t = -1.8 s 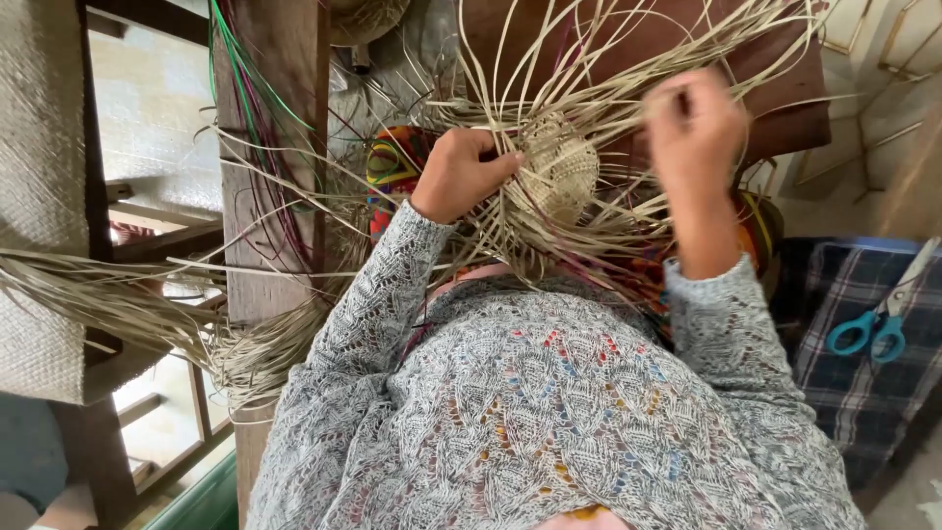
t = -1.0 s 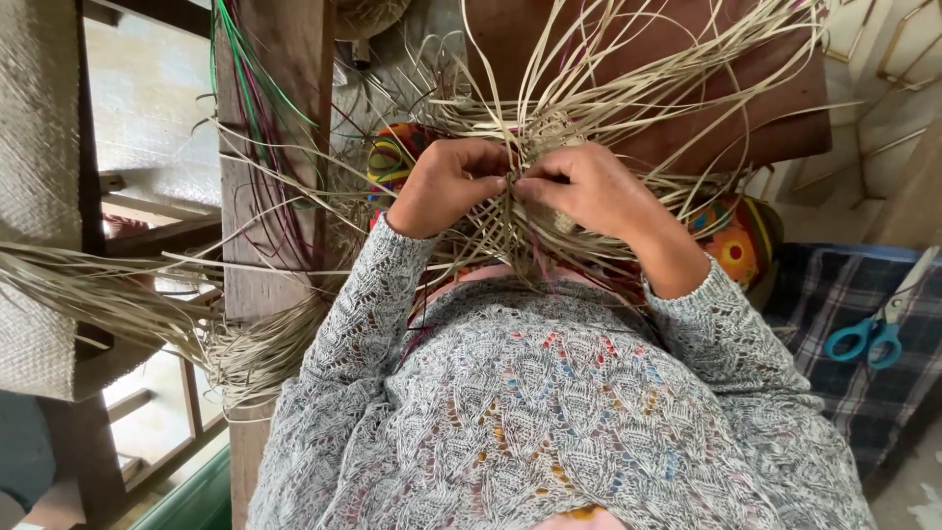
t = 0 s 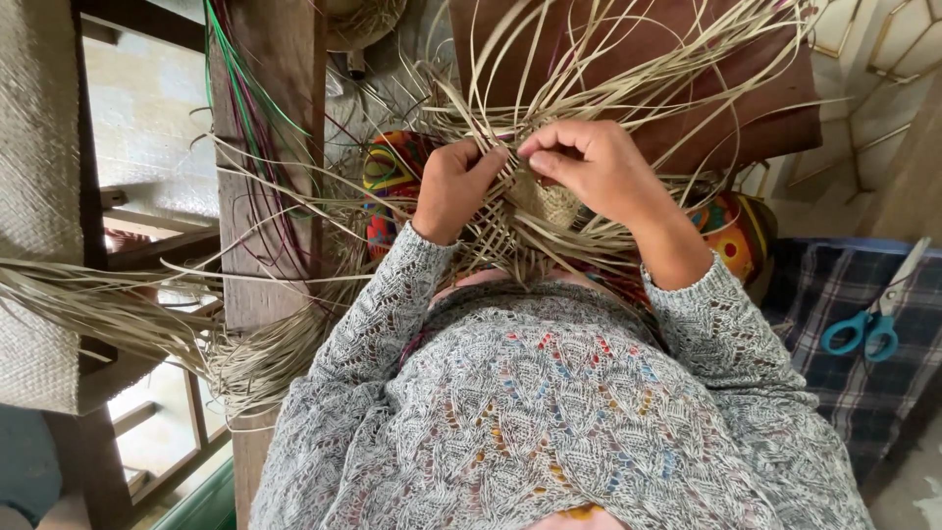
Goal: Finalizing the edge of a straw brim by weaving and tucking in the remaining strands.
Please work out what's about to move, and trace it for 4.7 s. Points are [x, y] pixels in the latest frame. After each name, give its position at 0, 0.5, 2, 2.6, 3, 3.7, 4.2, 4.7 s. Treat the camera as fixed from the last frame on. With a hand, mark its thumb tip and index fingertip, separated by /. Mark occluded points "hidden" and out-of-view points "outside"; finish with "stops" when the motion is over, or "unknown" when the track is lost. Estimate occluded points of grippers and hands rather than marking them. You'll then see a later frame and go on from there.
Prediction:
left hand: [501, 145]/[485, 182] [502, 155]/[495, 167] [509, 179]/[506, 173] [507, 176]/[504, 169] [520, 177]/[514, 177] [498, 178]/[500, 167] [507, 169]/[508, 161] [461, 157]/[446, 162]
right hand: [531, 165]/[524, 162] [518, 181]/[510, 176] [505, 176]/[516, 166] [532, 185]/[542, 185] [530, 186]/[545, 165] [681, 52]/outside [519, 199]/[531, 195] [521, 197]/[528, 194]

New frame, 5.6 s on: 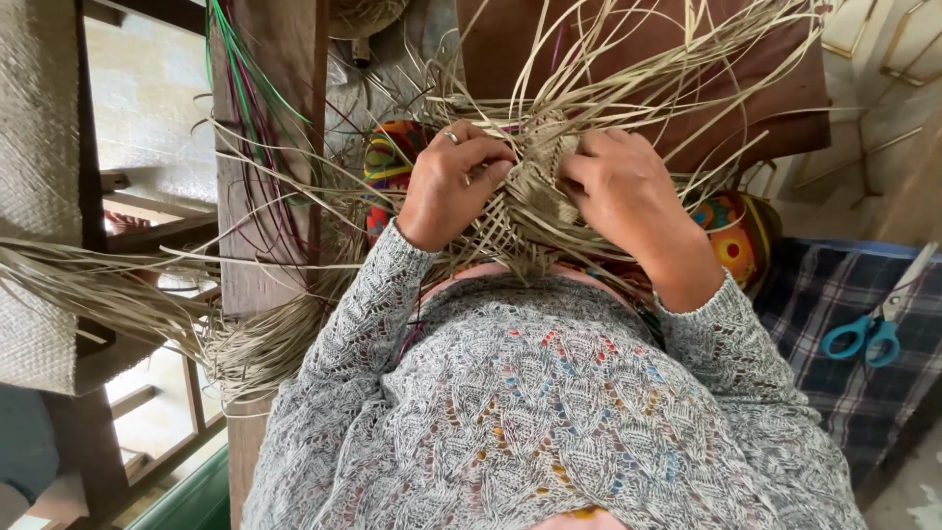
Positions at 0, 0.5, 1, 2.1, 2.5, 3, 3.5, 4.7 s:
left hand: [507, 158]/[513, 152] [504, 175]/[501, 153] [511, 175]/[505, 152] [506, 183]/[521, 167] [524, 179]/[529, 170] [499, 154]/[504, 160] [491, 160]/[493, 144] [489, 173]/[470, 145]
right hand: [564, 181]/[573, 184] [503, 178]/[501, 157] [547, 119]/[554, 119] [742, 54]/outside [616, 106]/[607, 121] [527, 226]/[519, 213] [531, 184]/[524, 179] [499, 163]/[501, 168]

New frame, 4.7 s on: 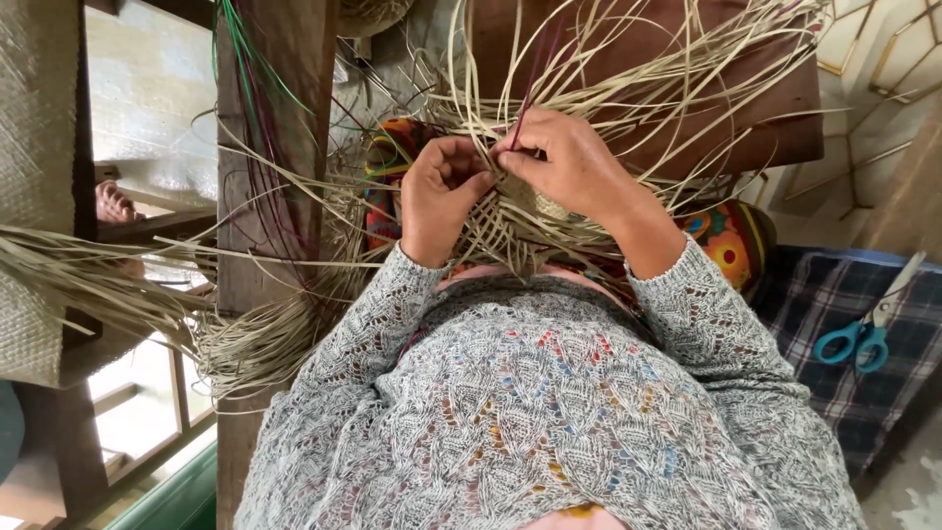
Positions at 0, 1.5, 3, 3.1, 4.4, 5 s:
long purple straw strand: [524, 106] [641, 122] [597, 158] [679, 185] hidden [368, 382]
left hand: [495, 173]/[477, 145] [504, 162]/[502, 148] [510, 193]/[504, 142] [510, 192]/[505, 144] [508, 197]/[511, 172] [491, 209]/[496, 175]
right hand: [506, 163]/[508, 168] [518, 163]/[531, 154] [514, 179]/[508, 166] [520, 185]/[533, 175] [668, 294]/[655, 301] [605, 385]/[620, 408]

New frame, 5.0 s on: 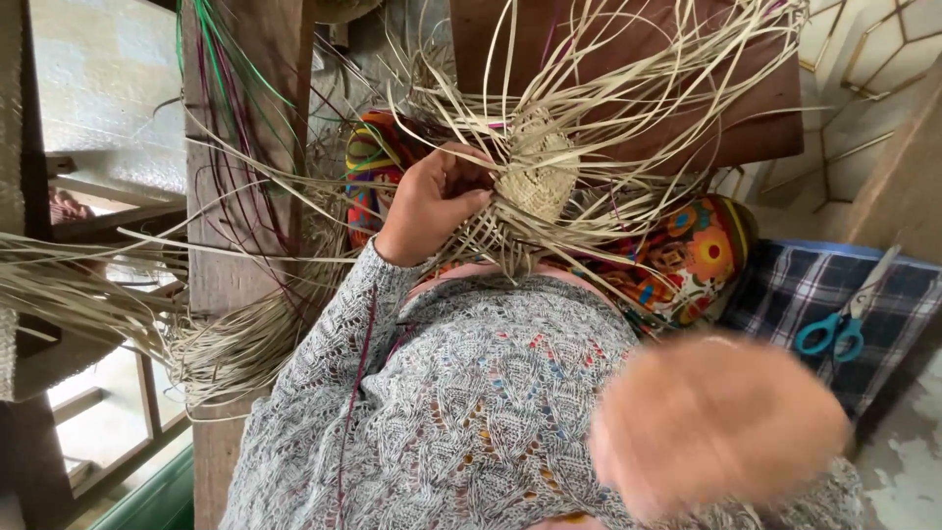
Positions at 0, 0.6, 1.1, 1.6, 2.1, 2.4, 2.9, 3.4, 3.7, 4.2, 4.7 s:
long purple straw strand: [358, 383] [351, 428] stops
left hand: [482, 200]/[488, 165] [496, 200]/[498, 164] [497, 202]/[502, 164] [478, 202]/[513, 168] [498, 184]/[441, 103] [470, 192]/[464, 165] [480, 186]/[476, 180] [500, 188]/[489, 182] stops
right hand: [611, 382]/[626, 405] [509, 213]/[512, 208] [505, 205]/[508, 201] [542, 156]/[533, 123] [524, 179]/[507, 181] [507, 188]/[506, 189] [505, 206]/[503, 197] [494, 185]/[498, 176] [499, 184]/[496, 168] [512, 194]/[510, 187] [506, 192]/[508, 190]

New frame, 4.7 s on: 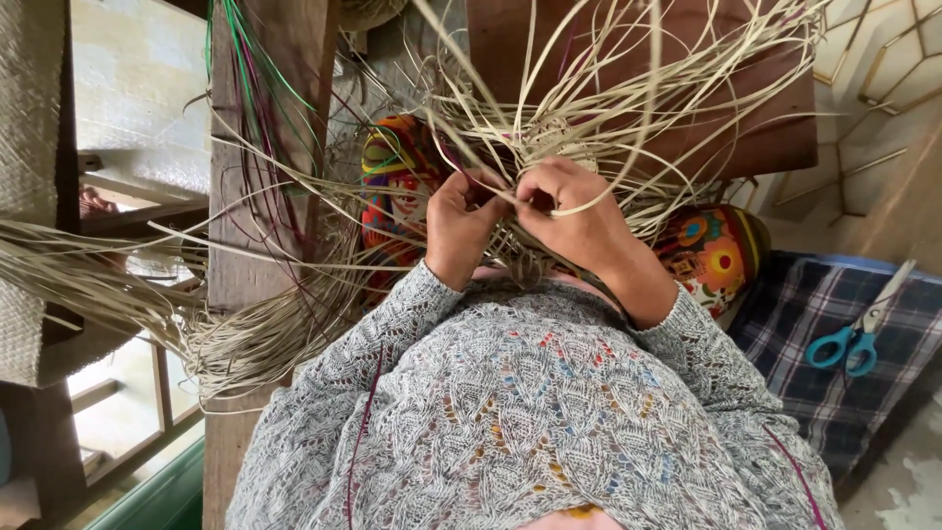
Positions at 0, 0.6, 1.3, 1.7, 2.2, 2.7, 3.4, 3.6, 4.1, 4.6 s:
partly woven straw hat with loose strands: [542, 194] [544, 196] [554, 182] [560, 184] [559, 183] [565, 175] [568, 188] [566, 189] [564, 180] [562, 174]
long purple straw strand: [364, 424] [364, 424] [364, 424] [364, 424] [373, 412] [356, 292] [528, 134] [547, 129] [523, 132] hidden
left hand: [516, 193]/[503, 184] [516, 191]/[525, 179] [521, 184]/[505, 166] [520, 171]/[518, 163] [502, 166]/[515, 172] [514, 331]/[499, 330] [517, 142]/[534, 157] [548, 149]/[548, 149] [511, 147]/[515, 144] [505, 179]/[504, 181]
right hand: [519, 200]/[521, 197] [546, 180]/[561, 164] [845, 138]/[920, 34] unknown

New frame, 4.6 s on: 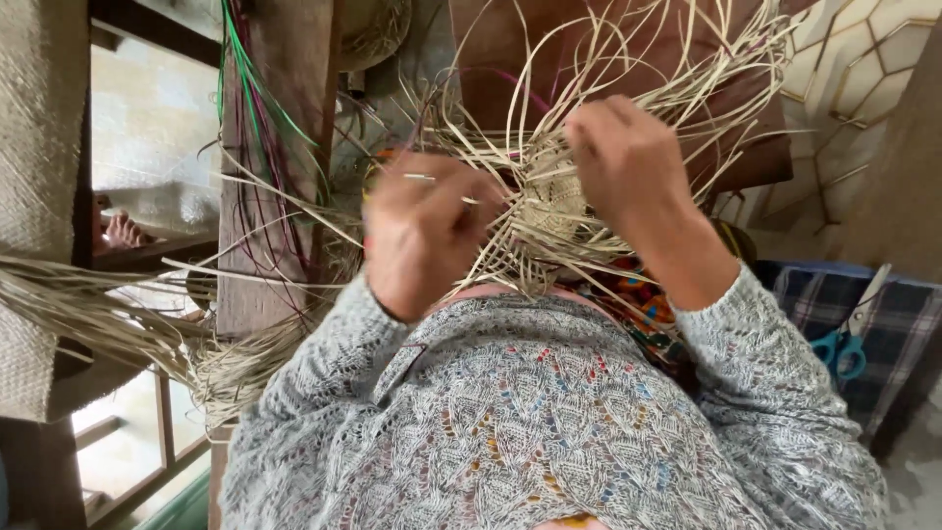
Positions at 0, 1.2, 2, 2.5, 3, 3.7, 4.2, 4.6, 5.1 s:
partly woven straw hat with loose strands: [548, 191] [538, 210] [539, 210] [535, 202] [547, 200] [534, 205] [536, 199] [539, 200] [531, 203]
left hand: [494, 197]/[493, 199] [530, 184]/[529, 174] [458, 237]/[471, 231] [474, 210]/[469, 182] [605, 69]/[602, 87] [574, 25]/[553, 59] [479, 188]/[473, 188] [480, 175]/[470, 178] [505, 190]/[500, 190]
right hand: [574, 129]/[575, 135] [533, 182]/[537, 188] [554, 186]/[547, 190] [541, 230]/[542, 233] [539, 242]/[525, 239] [513, 196]/[498, 190] [518, 188]/[523, 186] [550, 202]/[545, 204] [528, 209]/[523, 211]

